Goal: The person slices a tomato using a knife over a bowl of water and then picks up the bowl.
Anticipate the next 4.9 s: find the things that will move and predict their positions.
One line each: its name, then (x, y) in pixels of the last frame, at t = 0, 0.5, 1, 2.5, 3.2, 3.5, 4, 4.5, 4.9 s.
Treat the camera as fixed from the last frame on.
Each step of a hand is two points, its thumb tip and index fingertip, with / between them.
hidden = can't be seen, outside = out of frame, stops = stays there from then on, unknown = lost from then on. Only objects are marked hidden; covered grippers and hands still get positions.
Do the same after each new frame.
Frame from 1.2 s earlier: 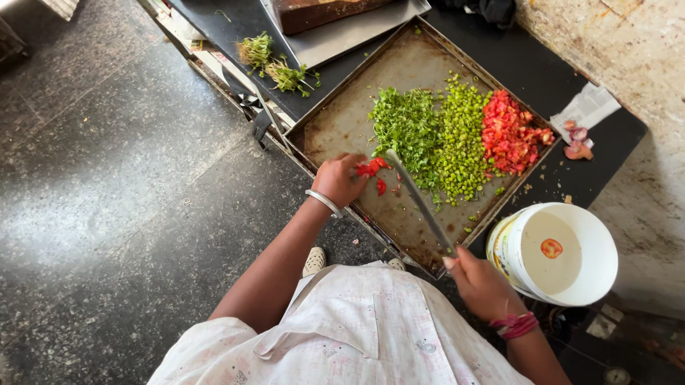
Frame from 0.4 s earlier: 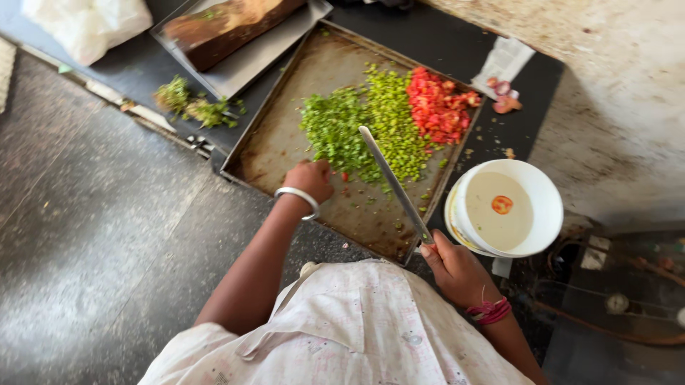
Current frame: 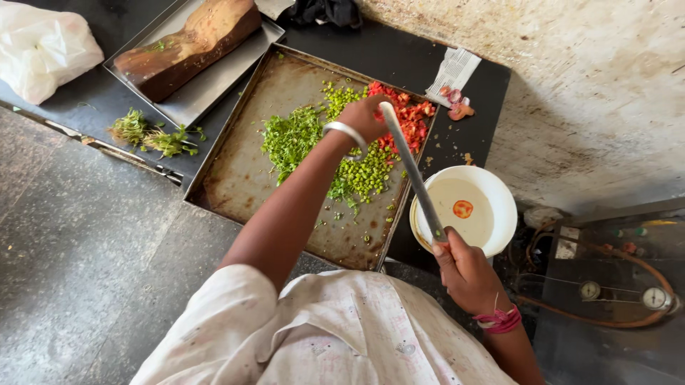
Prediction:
long knife with red handle: (418, 187) (396, 186) (356, 189) (342, 204) (334, 204) (331, 208) (364, 190) (460, 151) (439, 138)
small tomato piece: (316, 194) (316, 194) hidden (297, 198) (299, 195) hidden hidden hidden hidden
left hand: (389, 124)/(382, 104) (294, 203)/(297, 185) (311, 199)/(303, 196) (298, 205)/(297, 186) (300, 206)/(297, 186) (304, 195)/(299, 187) (312, 200)/(305, 195) (362, 137)/(363, 129) (289, 196)/(286, 191)
right hand: (434, 246)/(434, 246) (416, 246)/(418, 247) (386, 244)/(401, 248) (374, 252)/(391, 253) (369, 252)/(388, 252) (366, 254)/(384, 251) (389, 251)/(396, 248) (456, 231)/(455, 230) (447, 214)/(450, 219)

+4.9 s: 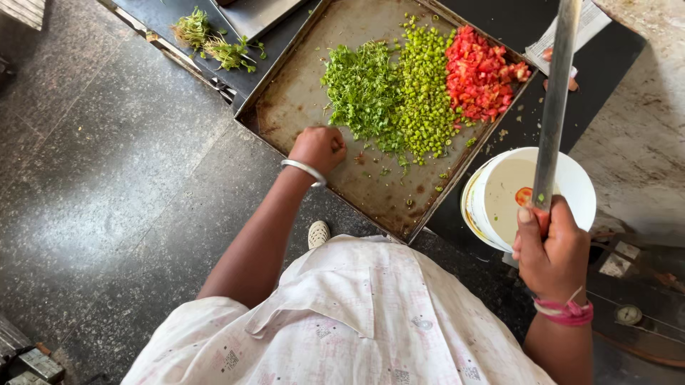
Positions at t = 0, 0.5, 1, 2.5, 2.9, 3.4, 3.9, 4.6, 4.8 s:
long knife with red handle: (553, 118) outside outside (565, 135) (565, 135) hidden hidden hidden hidden
white plastic bucket: (527, 200) (527, 200) (527, 200) (518, 264) (483, 281) (336, 337) outside outside outside
left hand: (343, 150)/(341, 145) (435, 146)/(433, 141) (492, 163)/(488, 153) (454, 300)/(452, 276) (394, 277)/(398, 287) outside/(302, 372) outside outside outside
right hand: (523, 207)/(523, 212) (596, 231)/(594, 250) (610, 248)/(607, 257) (559, 287)/(568, 269) (537, 295)/(528, 253) (365, 309)/(349, 294) outside outside outside

